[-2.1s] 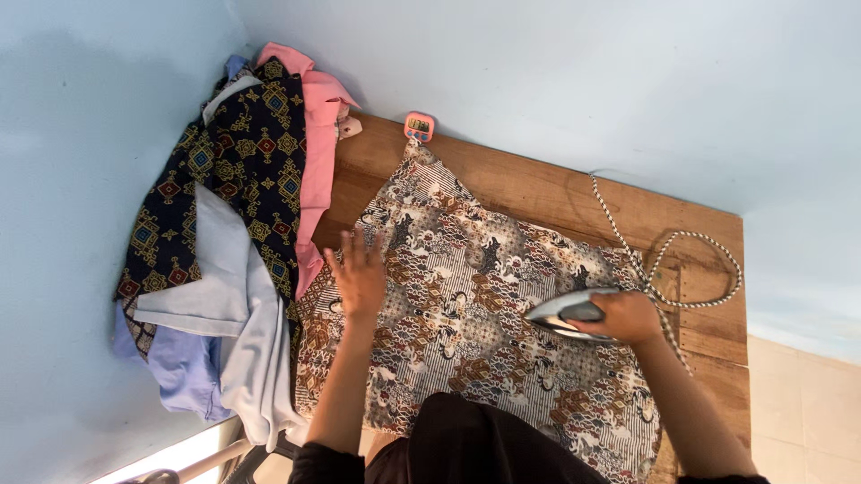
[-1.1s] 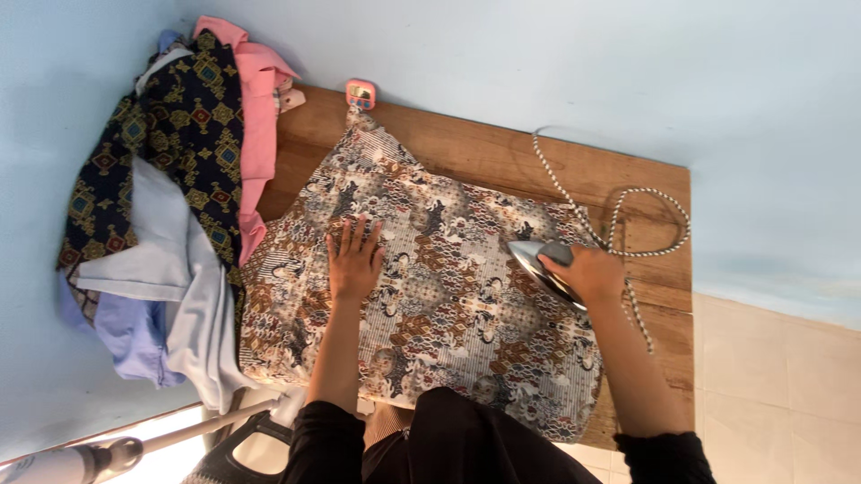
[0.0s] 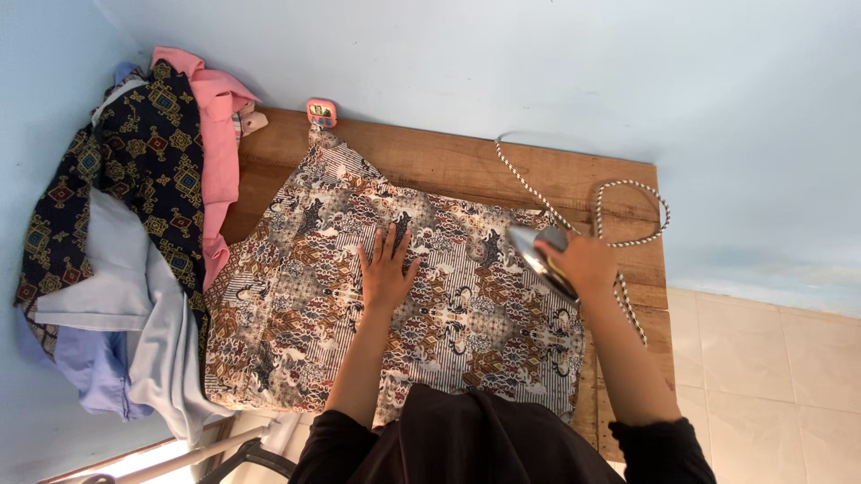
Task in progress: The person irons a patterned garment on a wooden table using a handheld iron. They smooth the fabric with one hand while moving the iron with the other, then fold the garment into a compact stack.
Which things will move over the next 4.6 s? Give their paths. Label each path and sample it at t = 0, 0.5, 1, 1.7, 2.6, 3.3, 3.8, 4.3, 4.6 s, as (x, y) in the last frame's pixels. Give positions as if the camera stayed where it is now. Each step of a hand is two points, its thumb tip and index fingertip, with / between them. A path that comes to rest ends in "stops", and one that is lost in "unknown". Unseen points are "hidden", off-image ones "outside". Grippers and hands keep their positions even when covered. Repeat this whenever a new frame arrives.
grey corded iron: (543, 258) (523, 302) (498, 282) (519, 242) (496, 297) (478, 287) (396, 277) (455, 261) (351, 274)
left hand: (419, 259)/(407, 230) (419, 262)/(409, 233) (418, 260)/(407, 232) (417, 258)/(406, 231) (416, 258)/(405, 231) (288, 297)/(270, 273) (278, 262)/(268, 239) (280, 261)/(271, 235) (274, 245)/(273, 221)
right hand: (534, 247)/(570, 248) (512, 307)/(537, 291) (490, 284)/(522, 277) (506, 229)/(538, 239) (486, 304)/(507, 287) (467, 292)/(482, 273) (382, 285)/(393, 265) (439, 256)/(477, 251) (336, 277)/(360, 261)

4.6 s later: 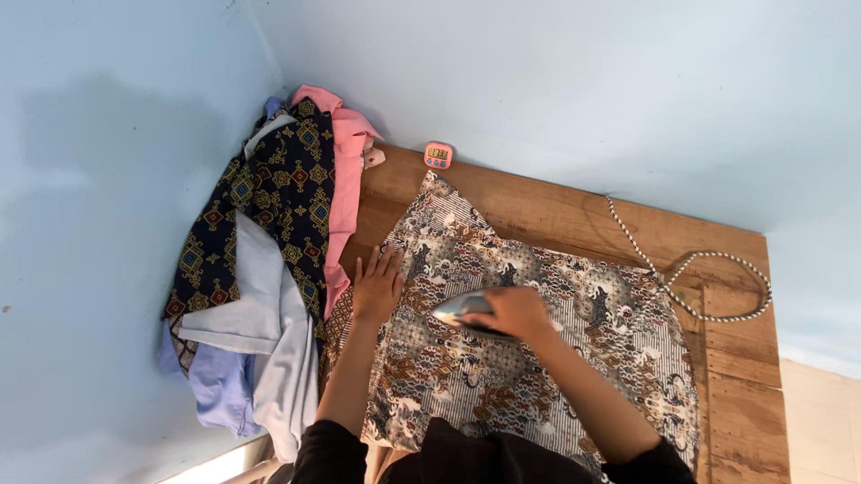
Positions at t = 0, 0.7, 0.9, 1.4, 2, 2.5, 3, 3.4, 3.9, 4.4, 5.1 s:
grey corded iron: (480, 313) (459, 269) (454, 284) (453, 279) (450, 283) (453, 277) (577, 296) (513, 311) (631, 354) (632, 315) (681, 322)
left hand: (401, 274)/(401, 250) (399, 272)/(404, 248) (398, 272)/(404, 248) (398, 273)/(403, 249) (399, 273)/(403, 250) (397, 272)/(403, 249) (398, 274)/(403, 252) (462, 314)/(459, 287) (463, 322)/(460, 294) (464, 323)/(461, 295) (538, 320)/(529, 290)
right hand: (470, 316)/(485, 300) (448, 266)/(473, 264) (445, 284)/(468, 271) (443, 277)/(470, 268) (435, 290)/(456, 278) (444, 273)/(468, 268) (570, 278)/(600, 289) (509, 336)/(520, 306) (625, 363)/(646, 344) (626, 305)/(651, 302) (679, 305)/(709, 311)

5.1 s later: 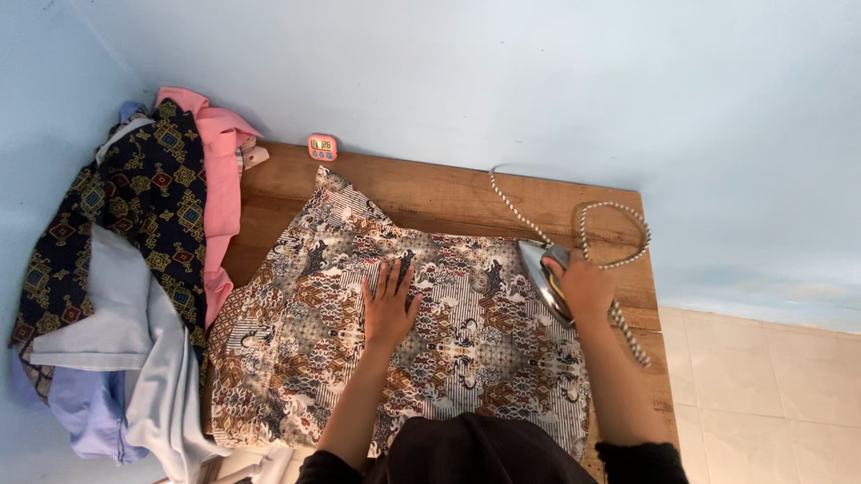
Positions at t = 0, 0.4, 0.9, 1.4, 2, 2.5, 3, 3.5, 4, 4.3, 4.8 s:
grey corded iron: (549, 277) (488, 321) (519, 315) (511, 345) (483, 328) (387, 334) (458, 290) (350, 290) (332, 286) (331, 314) (434, 287)
brown and white patterned shirt: (400, 336) (394, 337) (398, 332) (397, 348) (389, 352) (398, 352) (393, 341) stops
left hand: (420, 295)/(410, 267) (418, 296)/(408, 268) (348, 306)/(339, 282) (348, 331)/(336, 304) (345, 331)/(333, 304) (315, 314)/(301, 287) (301, 303)/(293, 281) (279, 290)/(278, 266) (275, 290)/(272, 265) (274, 289)/(272, 264) (276, 290)/(281, 266)
right hand: (542, 261)/(573, 263) (476, 333)/(492, 316) (511, 317)/(532, 302) (503, 349)/(520, 332) (471, 331)/(493, 312) (375, 339)/(397, 314) (448, 278)/(482, 274) (341, 289)/(367, 280) (322, 289)/(351, 280) (316, 328)/(333, 304) (424, 274)/(453, 284)

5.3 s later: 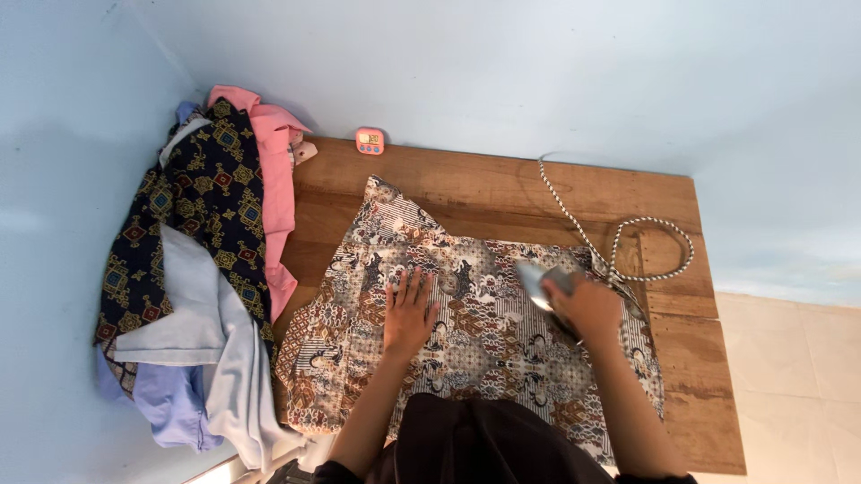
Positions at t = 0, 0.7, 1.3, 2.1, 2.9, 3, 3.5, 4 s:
grey corded iron: (550, 296) (606, 299) (580, 330) (603, 294) (571, 316) (565, 310) (578, 313) (578, 291)
left hand: (438, 303)/(429, 275) (443, 307)/(438, 277) (494, 287)/(479, 259) stops
right hand: (544, 286)/(577, 295) (601, 283)/(632, 290) (574, 332)/(591, 315) (598, 285)/(626, 288) (564, 325)/(578, 308) (559, 316)/(580, 301) (573, 320)/(587, 303) (573, 290)/(597, 268)

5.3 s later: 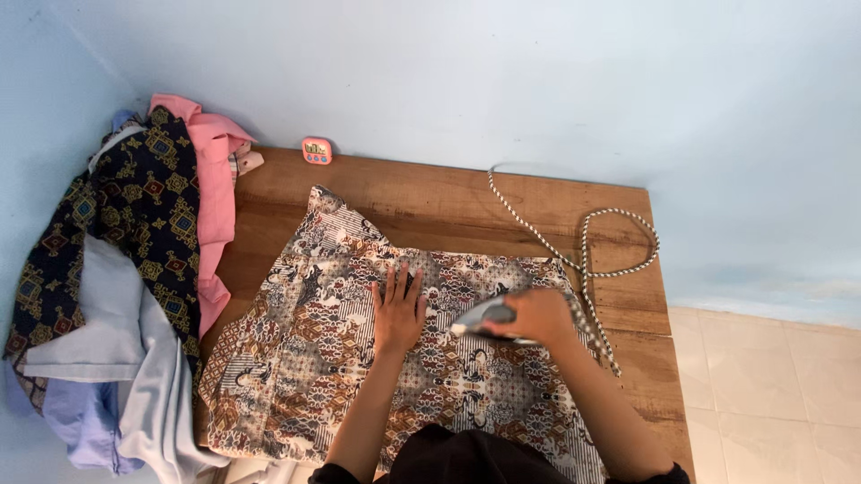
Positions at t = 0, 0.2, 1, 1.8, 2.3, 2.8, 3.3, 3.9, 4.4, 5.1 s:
grey corded iron: (495, 320) (477, 339) (519, 357) (452, 353) (399, 316) (418, 306) (412, 300) (412, 299) (411, 299) (412, 306)
brown and white patterned shirt: (396, 355) (397, 355) (404, 360) (412, 374) (414, 371) (424, 373) stops
left hand: (425, 293)/(419, 267) (424, 294)/(420, 268) (418, 313)/(413, 286) (307, 345)/(284, 323) (300, 345)/(282, 322) (314, 232)/(307, 241) (366, 230)/(361, 235) (350, 220)/(348, 195) (347, 230)/(339, 216) (357, 247)/(358, 225)
right hand: (485, 331)/(509, 310) (468, 355)/(493, 328) (510, 358)/(540, 346) (439, 358)/(453, 331) (380, 314)/(413, 301) (403, 303)/(443, 294) (402, 297)/(441, 292) (402, 297)/(442, 294) (402, 297)/(441, 293) (402, 309)/(438, 303)

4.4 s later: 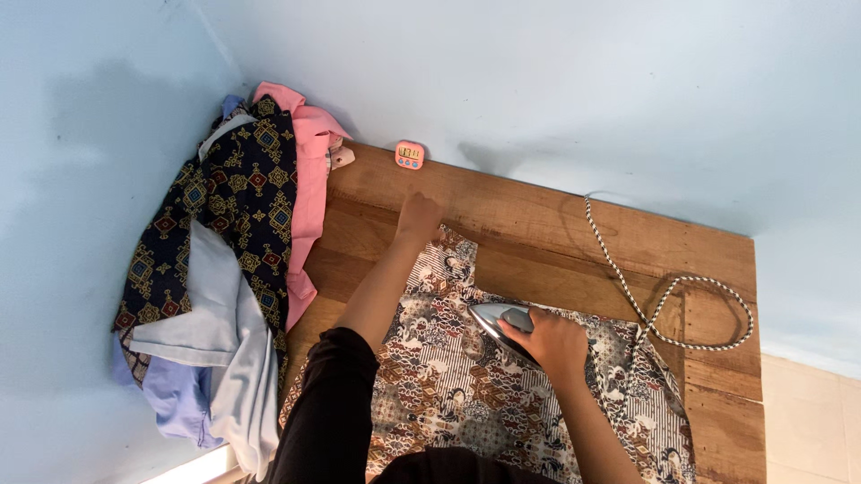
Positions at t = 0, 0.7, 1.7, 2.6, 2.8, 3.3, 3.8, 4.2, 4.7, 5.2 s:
grey corded iron: (507, 328) (507, 335) (522, 368) (485, 301) (429, 279) (421, 260) (423, 231) (421, 232) (550, 241) (499, 187)
brown and white patterned shirt: (484, 383) (484, 383) (481, 363) stops
left hand: (435, 237)/(428, 221) (449, 260)/(450, 235) (372, 324)/(366, 296) (368, 306)/(357, 281) (370, 303)/(355, 275) (369, 302)/(353, 275) (367, 302)/(352, 274) (367, 300)/(349, 274) (430, 288)/(416, 258) (430, 286)/(416, 255)
right hand: (499, 325)/(538, 326) (500, 339)/(532, 334) (510, 369)/(530, 348) (481, 307)/(509, 288) (422, 288)/(448, 270) (410, 265)/(437, 246) (409, 230)/(443, 222) (412, 231)/(447, 225) (565, 254)/(566, 254) (512, 190)/(511, 193)

